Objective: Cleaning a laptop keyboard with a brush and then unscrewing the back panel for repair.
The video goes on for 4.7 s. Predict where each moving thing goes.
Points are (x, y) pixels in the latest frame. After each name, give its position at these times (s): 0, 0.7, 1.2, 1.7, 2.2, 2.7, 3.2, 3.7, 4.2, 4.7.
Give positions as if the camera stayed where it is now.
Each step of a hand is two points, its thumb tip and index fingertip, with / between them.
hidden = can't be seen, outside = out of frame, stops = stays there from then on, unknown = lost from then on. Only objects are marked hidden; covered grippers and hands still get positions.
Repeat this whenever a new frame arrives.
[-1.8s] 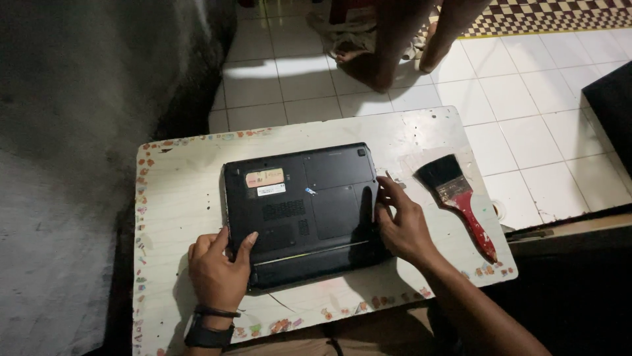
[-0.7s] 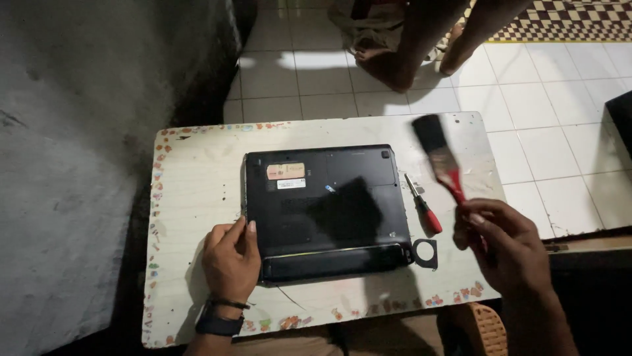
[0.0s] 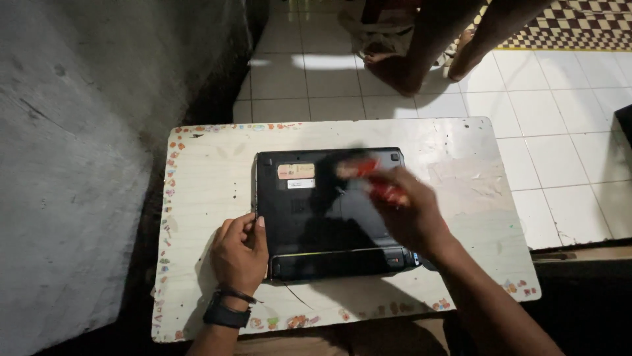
red-handled paintbrush: (365, 172) (302, 168) (281, 209) (322, 289) (396, 217) (412, 229) (431, 242) (422, 200) (377, 208) (350, 171)
left hand: (261, 220)/(256, 215) (250, 221)/(255, 221) (218, 219)/(215, 206) (218, 218)/(223, 207) (225, 215)/(225, 207) (229, 215)/(226, 208) (232, 215)/(227, 207) (238, 214)/(231, 207) stops
right hand: (373, 197)/(370, 182) (319, 206)/(301, 179) (298, 228)/(276, 220) (355, 281)/(338, 283) (403, 228)/(401, 219) (406, 243)/(396, 233) (419, 256)/(405, 248) (408, 210)/(394, 206) (366, 218)/(358, 212) (344, 183)/(328, 163)

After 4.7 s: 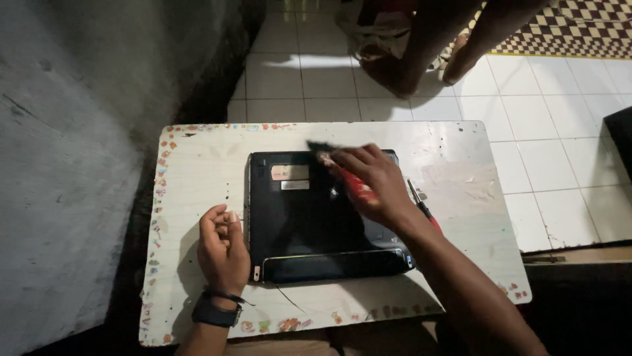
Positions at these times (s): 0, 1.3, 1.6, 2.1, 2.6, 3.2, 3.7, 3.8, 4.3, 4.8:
red-handled paintbrush: (346, 175) (300, 258) (285, 329) (412, 231) (430, 228) (438, 244) (384, 258) (431, 244) (342, 266) (310, 277)
left hand: (232, 218)/(226, 210) (214, 217)/(229, 211) (213, 216)/(229, 210) (217, 216)/(231, 212) stops
right hand: (339, 187)/(323, 166) (305, 267)/(293, 260) (295, 317)/(278, 308) (410, 244)/(399, 237) (425, 240)/(416, 233) (421, 246)/(426, 252) (376, 277)/(371, 270) (415, 256)/(416, 264) (340, 279)/(347, 274) (314, 286)/(312, 275)

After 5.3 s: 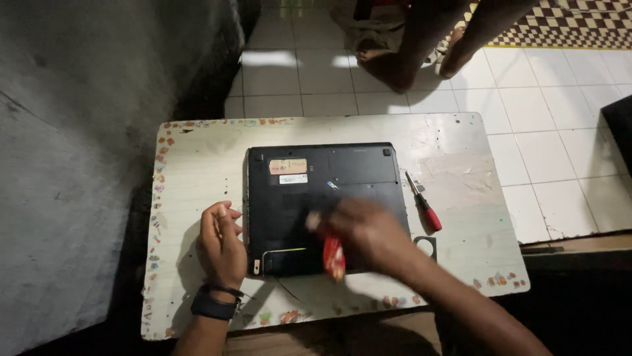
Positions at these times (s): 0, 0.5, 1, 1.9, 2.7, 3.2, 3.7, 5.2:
red-handled paintbrush: (326, 235) (314, 195) (317, 178) (318, 270) (420, 236) (420, 284) (426, 273) (320, 267)
left hand: (219, 209)/(231, 207) (218, 208)/(230, 206) (217, 210)/(228, 206) (205, 209)/(225, 204) (210, 210)/(225, 206) stops
right hand: (335, 231)/(333, 226) (324, 207)/(315, 196) (322, 194)/(316, 185) (322, 274)/(302, 280) (411, 251)/(397, 227) (405, 279)/(412, 291) (399, 272)/(395, 273) (309, 270)/(309, 266)

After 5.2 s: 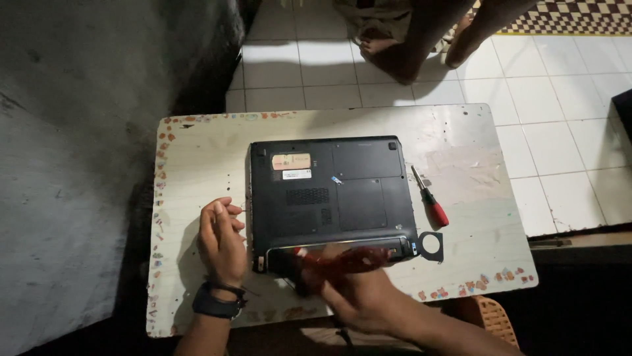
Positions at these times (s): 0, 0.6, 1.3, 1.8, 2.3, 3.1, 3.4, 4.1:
red-handled paintbrush: (326, 264) (312, 180) (271, 273) (325, 295) (370, 270) (413, 265) (432, 249) (422, 203)
left hand: (215, 205)/(231, 201) (216, 205)/(229, 202) (184, 205)/(216, 200) (190, 208)/(219, 200) (196, 208)/(220, 201) (200, 206)/(219, 201) stops
right hand: (315, 267)/(315, 263) (306, 196)/(299, 175) (263, 273)/(261, 264) (320, 294)/(294, 290) (370, 269)/(342, 258) (414, 270)/(399, 242) (429, 271)/(423, 240) (411, 207)/(413, 185)

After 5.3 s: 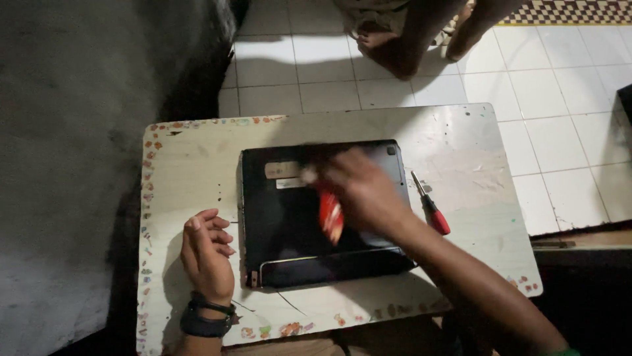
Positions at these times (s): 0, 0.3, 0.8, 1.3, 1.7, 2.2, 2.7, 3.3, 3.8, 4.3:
red-handled paintbrush: (322, 193) (277, 163) (284, 207) (349, 260) (350, 289) (418, 295) (396, 258) (303, 288) (407, 264) (417, 319)
right hand: (332, 193)/(309, 170) (290, 185)/(268, 153) (288, 218)/(281, 211) (350, 253)/(338, 247) (352, 282)/(338, 274) (406, 292)/(393, 283) (396, 261)/(385, 235) (312, 287)/(295, 273) (408, 283)/(394, 271) (408, 320)/(396, 318)

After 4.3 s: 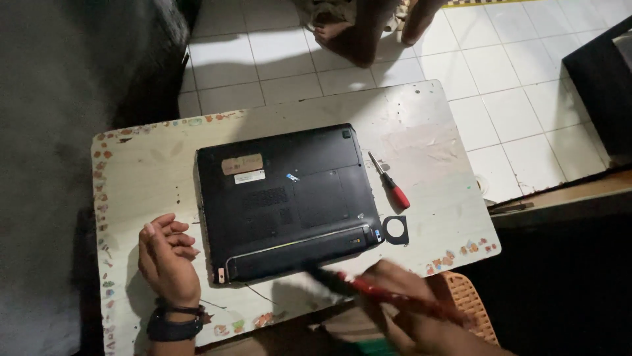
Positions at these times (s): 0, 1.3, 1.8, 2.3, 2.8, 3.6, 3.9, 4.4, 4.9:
red-handled paintbrush: (375, 291) (372, 193) (324, 225) (296, 201) (276, 163) (263, 242) (308, 259) (373, 234) (375, 275)
right hand: (366, 293)/(357, 294) (376, 213)/(360, 174) (330, 226)/(316, 211) (301, 213)/(293, 203) (284, 185)/(260, 148) (262, 261)/(285, 260) (315, 262)/(308, 249) (368, 247)/(344, 225) (381, 276)/(363, 250)

